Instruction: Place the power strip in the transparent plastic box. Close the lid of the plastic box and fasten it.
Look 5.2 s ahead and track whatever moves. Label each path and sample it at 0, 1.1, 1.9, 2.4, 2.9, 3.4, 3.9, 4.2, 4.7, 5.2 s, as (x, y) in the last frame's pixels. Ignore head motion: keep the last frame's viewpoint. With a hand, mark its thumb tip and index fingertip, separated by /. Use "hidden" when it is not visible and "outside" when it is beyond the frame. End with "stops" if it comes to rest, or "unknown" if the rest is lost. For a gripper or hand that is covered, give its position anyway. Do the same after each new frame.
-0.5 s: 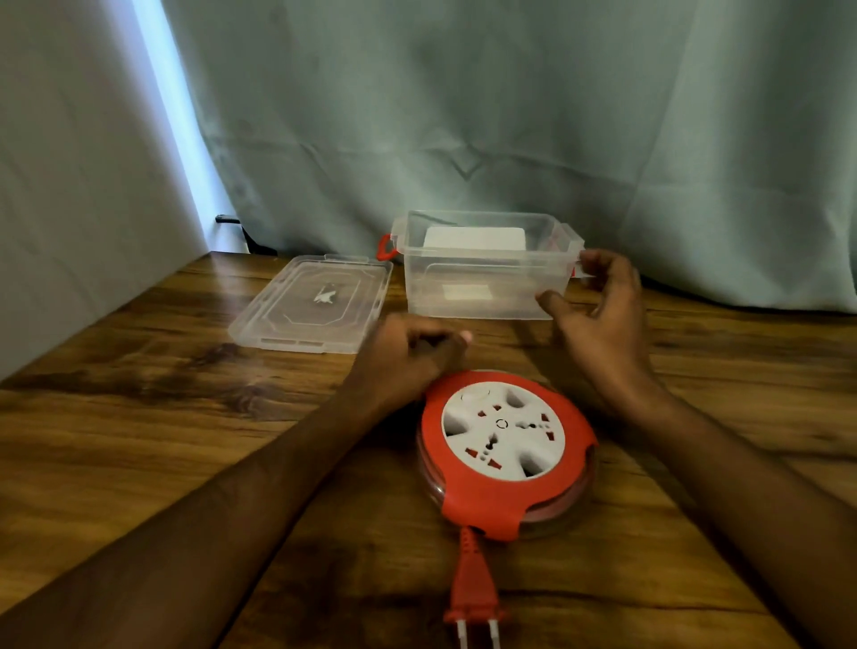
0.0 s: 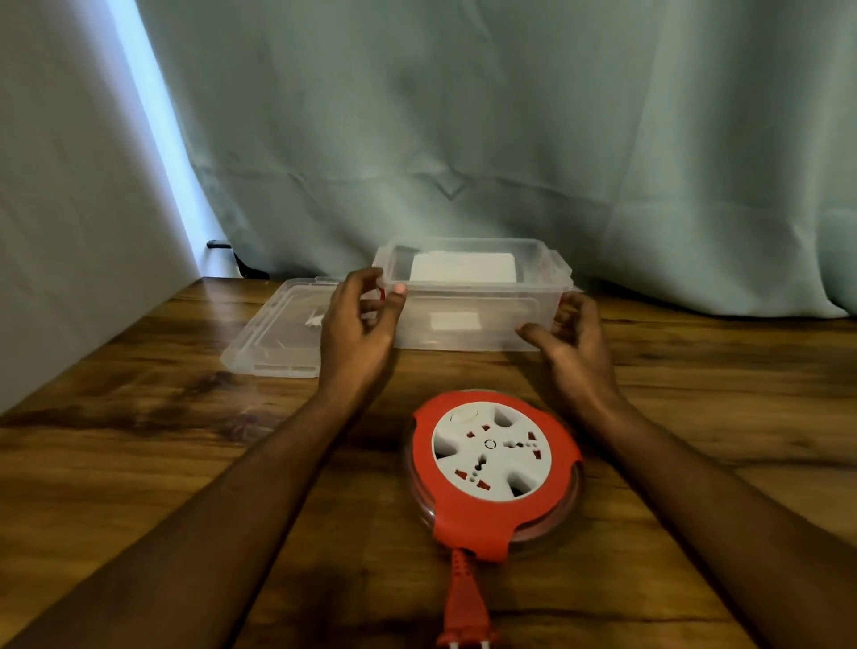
round red and white power strip: (493, 463) (504, 418) (441, 316) (439, 334) stops
transparent plastic box: (473, 296) (457, 325) (463, 343) (460, 347) (468, 345) (468, 343) (465, 345) (458, 348) stops
transparent plastic lid: (297, 328) (297, 328) (297, 328) (297, 328) (297, 328) (309, 323) (285, 205) (396, 199) (450, 294) (455, 296)
left hand: (398, 282)/(386, 269) (356, 309)/(350, 278) (358, 307)/(359, 270) (355, 308)/(372, 280) (356, 302)/(359, 278) (322, 382)/(321, 368) (110, 141)/(145, 162) (232, 147)/(277, 168) (371, 254)/(362, 254) (422, 280)/(396, 245)
right hand: (522, 325)/(558, 290) (527, 387)/(514, 339) (430, 287)/(413, 252) (431, 306)/(426, 231) (583, 290)/(580, 296) (586, 304)/(575, 298) (585, 303)/(572, 297) (599, 295)/(562, 309) (591, 280)/(597, 261) (567, 286)/(560, 286)

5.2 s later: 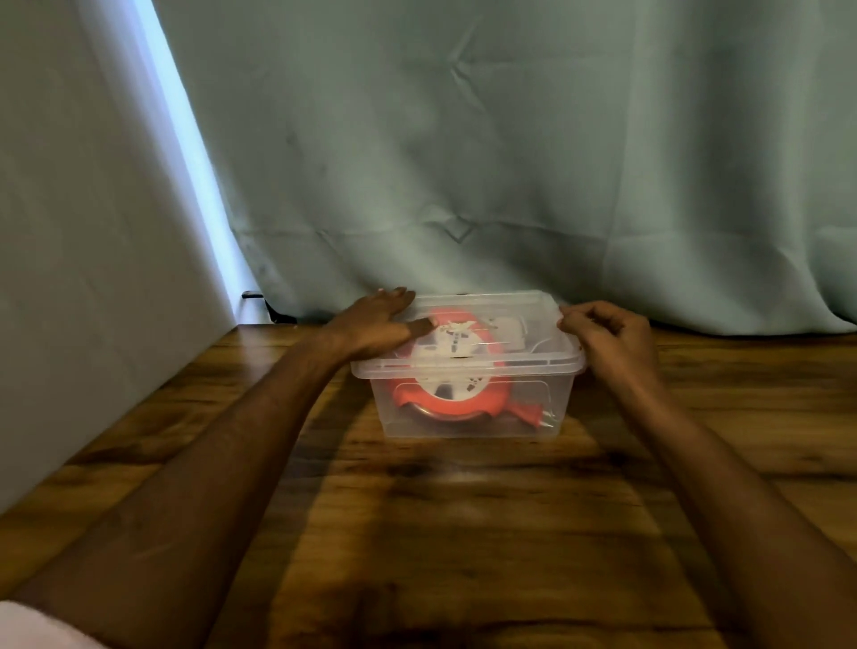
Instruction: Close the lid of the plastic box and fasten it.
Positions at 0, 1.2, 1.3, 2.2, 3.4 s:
transparent plastic box: (470, 379) (471, 378) (472, 378) (466, 376) (477, 339)
transparent plastic lid: (467, 331) (469, 335) (470, 335) (464, 333) (472, 303)
left hand: (434, 318)/(410, 288) (440, 323)/(411, 293) (441, 321)/(412, 293) (395, 311)/(389, 342) (452, 346)/(412, 307)
right hand: (566, 317)/(560, 317) (546, 324)/(556, 332) (543, 322)/(561, 331) (563, 311)/(578, 324) (543, 358)/(543, 303)

